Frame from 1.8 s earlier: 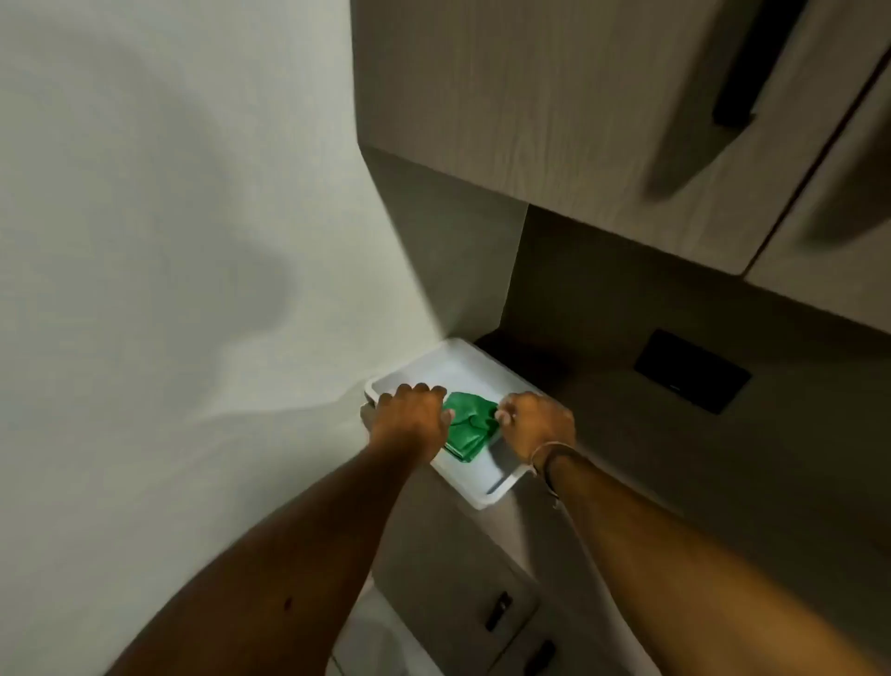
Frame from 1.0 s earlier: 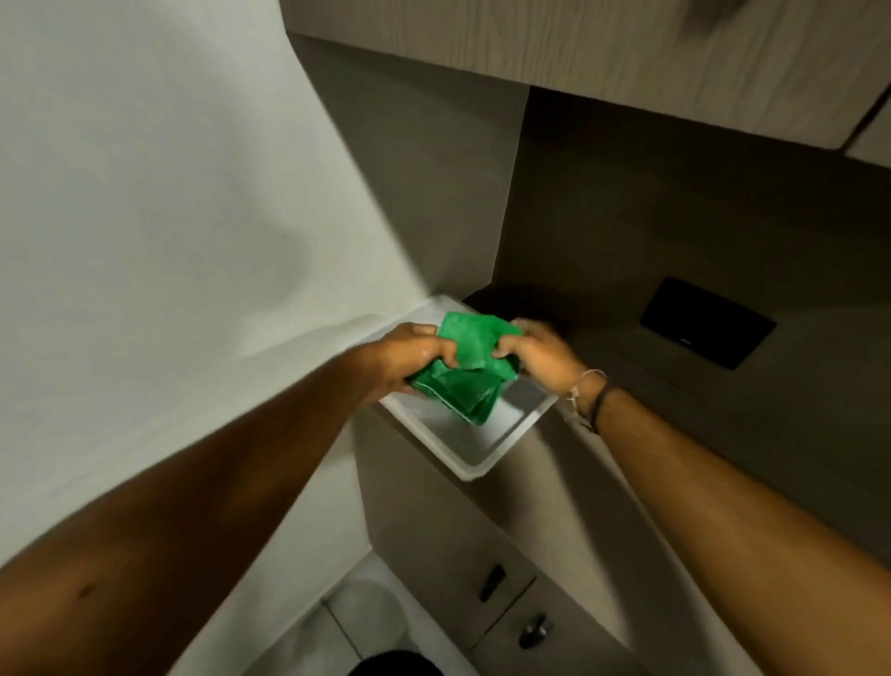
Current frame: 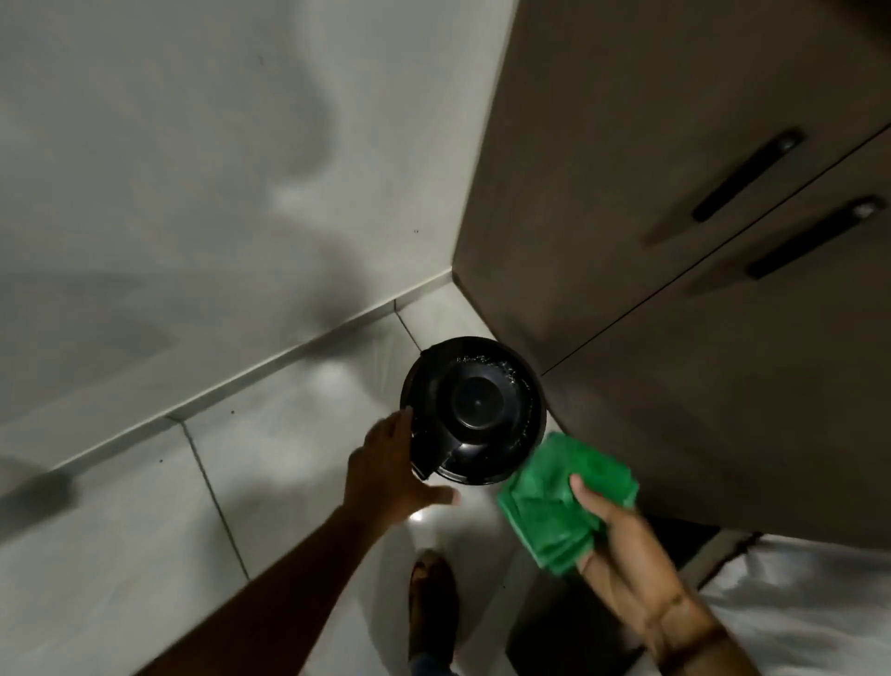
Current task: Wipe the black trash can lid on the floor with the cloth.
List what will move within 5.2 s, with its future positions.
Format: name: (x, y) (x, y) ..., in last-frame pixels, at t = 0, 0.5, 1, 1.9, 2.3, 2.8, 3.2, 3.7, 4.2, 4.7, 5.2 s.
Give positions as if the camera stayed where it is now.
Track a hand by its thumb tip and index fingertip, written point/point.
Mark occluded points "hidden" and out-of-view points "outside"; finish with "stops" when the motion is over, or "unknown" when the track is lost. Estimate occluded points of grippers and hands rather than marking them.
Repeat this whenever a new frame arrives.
green cloth: (564, 502) (427, 389) (436, 366) (520, 430) (461, 490) (471, 371) (435, 400) (473, 479) (543, 391) (560, 415) (492, 482)
left hand: (468, 498)/(411, 408) (450, 477)/(397, 397) (457, 473)/(398, 398) (457, 486)/(403, 397) (456, 485)/(407, 396) (447, 481)/(410, 384) (445, 466)/(401, 387) (444, 474)/(408, 386) (447, 478)/(410, 390) stops
right hand: (568, 487)/(548, 467) (420, 420)/(397, 383) (427, 376)/(425, 359) (506, 447)/(523, 417) (461, 489)/(461, 475) (457, 384)/(454, 362) (416, 425)/(409, 391) (457, 499)/(452, 466) (529, 398)/(537, 389) (549, 407)/(552, 415) (479, 490)/(496, 478)

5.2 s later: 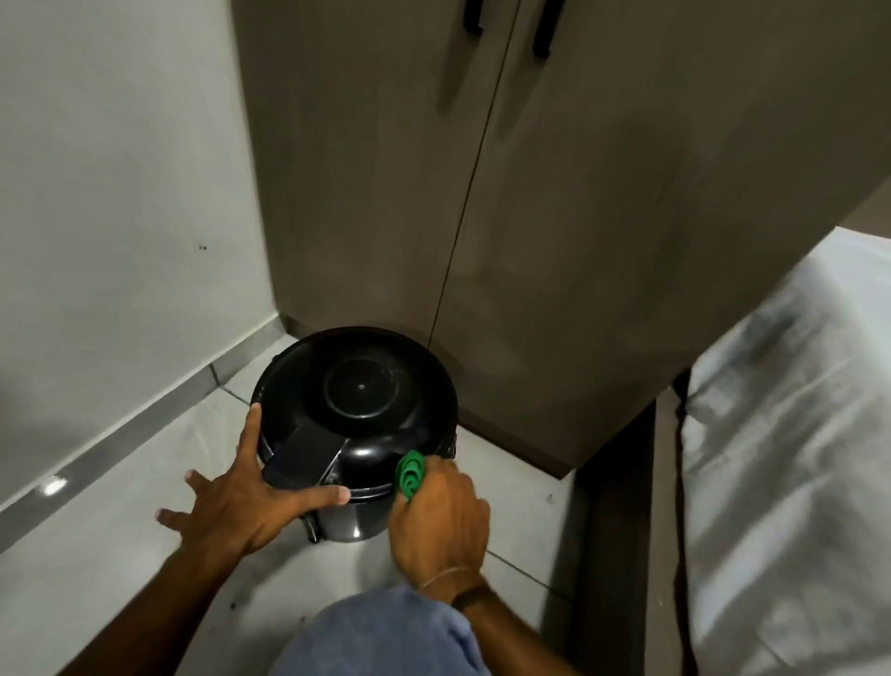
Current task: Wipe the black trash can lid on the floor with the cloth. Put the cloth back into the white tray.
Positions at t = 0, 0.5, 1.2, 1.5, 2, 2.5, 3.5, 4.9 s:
green cloth: (412, 475) (395, 493) (339, 393) (404, 367) (315, 418) (393, 352) (384, 355) hidden
left hand: (348, 486)/(244, 401) (352, 487)/(248, 404) (349, 479)/(235, 403) (347, 482)/(240, 399) (338, 471)/(233, 398) (346, 473)/(236, 396) (348, 473)/(237, 398) unknown
right hand: (398, 490)/(414, 466) (390, 447)/(392, 457) (299, 422)/(297, 379) (387, 378)/(388, 346) (291, 460)/(265, 417) (380, 355)/(380, 328) (388, 374)/(371, 347) unknown

